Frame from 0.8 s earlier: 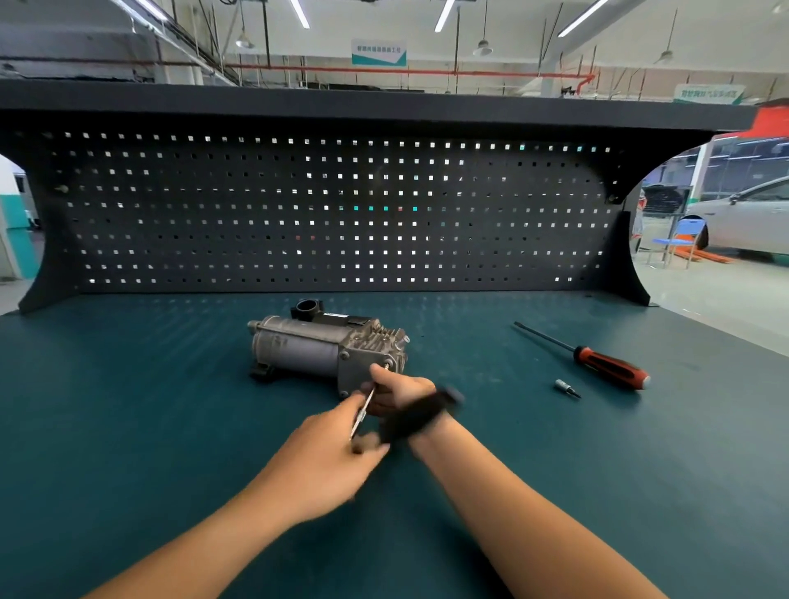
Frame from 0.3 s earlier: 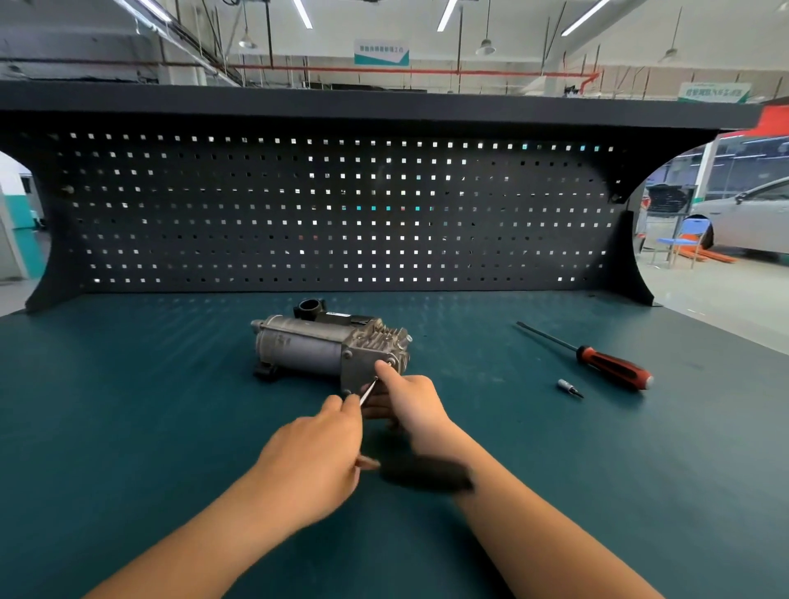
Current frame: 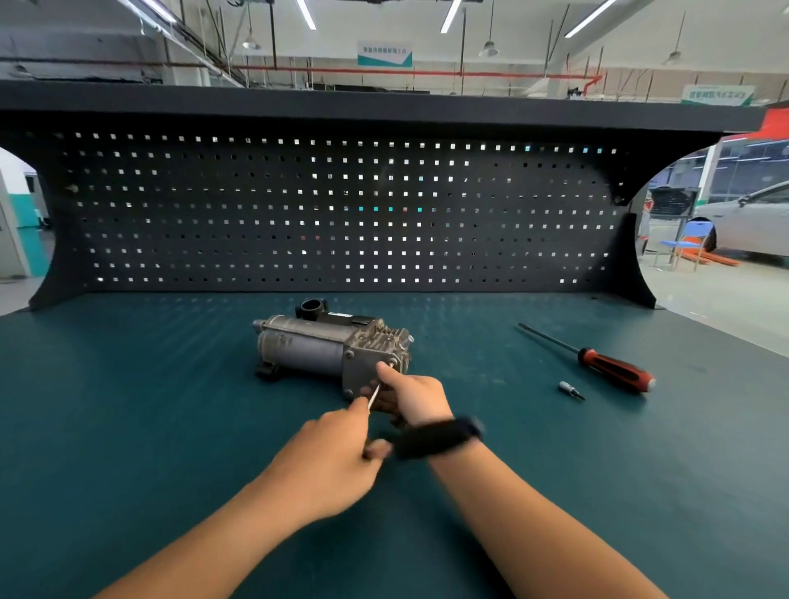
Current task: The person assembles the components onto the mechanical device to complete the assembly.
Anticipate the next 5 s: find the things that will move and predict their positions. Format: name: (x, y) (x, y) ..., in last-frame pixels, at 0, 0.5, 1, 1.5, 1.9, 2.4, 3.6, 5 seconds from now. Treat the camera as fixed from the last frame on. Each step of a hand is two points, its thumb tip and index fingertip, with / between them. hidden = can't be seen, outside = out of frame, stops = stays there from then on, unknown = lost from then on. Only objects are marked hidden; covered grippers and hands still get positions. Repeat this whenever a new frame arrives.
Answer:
ratchet wrench with black handle and extension bit: (397, 446) (346, 395) (275, 412) (409, 471) (281, 426) (391, 475) (283, 417) (303, 363)
left hand: (385, 424)/(382, 411) (347, 423)/(356, 424) (354, 390)/(378, 391) (372, 413)/(387, 352) (338, 396)/(354, 399) (367, 431)/(381, 401) (353, 384)/(380, 390) (335, 332)/(345, 352)

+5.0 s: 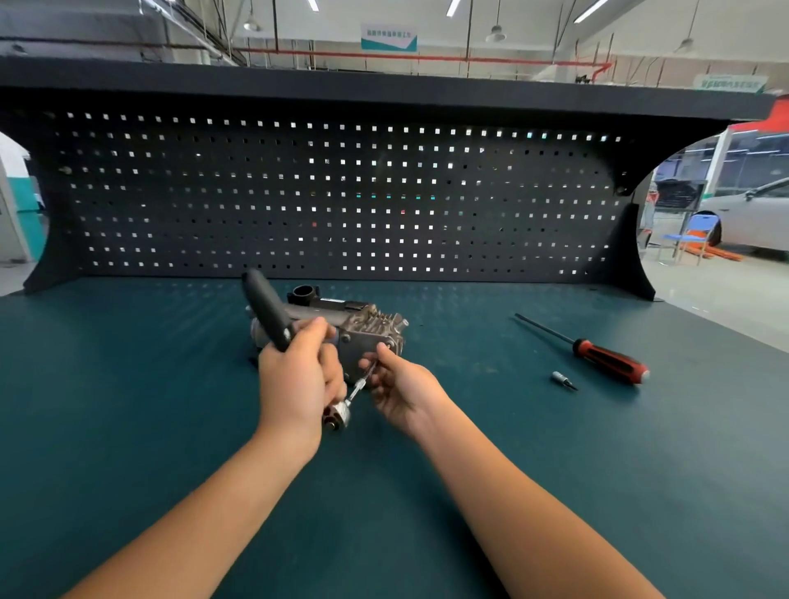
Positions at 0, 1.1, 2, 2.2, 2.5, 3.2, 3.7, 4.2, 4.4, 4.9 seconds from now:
ratchet wrench with black handle and extension bit: (291, 348) (267, 352) (278, 365) (280, 370) (275, 357) (269, 353) (250, 358) (300, 301) (392, 333) (516, 419)
left hand: (322, 317)/(331, 337) (290, 318)/(304, 335) (303, 332)/(313, 342) (305, 336)/(317, 345) (294, 325)/(308, 331) (290, 319)/(300, 324) (270, 318)/(273, 326) (261, 276)/(307, 300) (386, 325)/(408, 320) (504, 440)/(507, 409)
right hand: (372, 348)/(362, 359) (368, 353)/(359, 361) (376, 354)/(369, 360) (377, 352)/(372, 361) (381, 344)/(398, 326) (401, 370)/(390, 332) (391, 363)/(395, 325) (378, 326)/(375, 344) (438, 343)/(428, 332) (534, 401)/(514, 380)

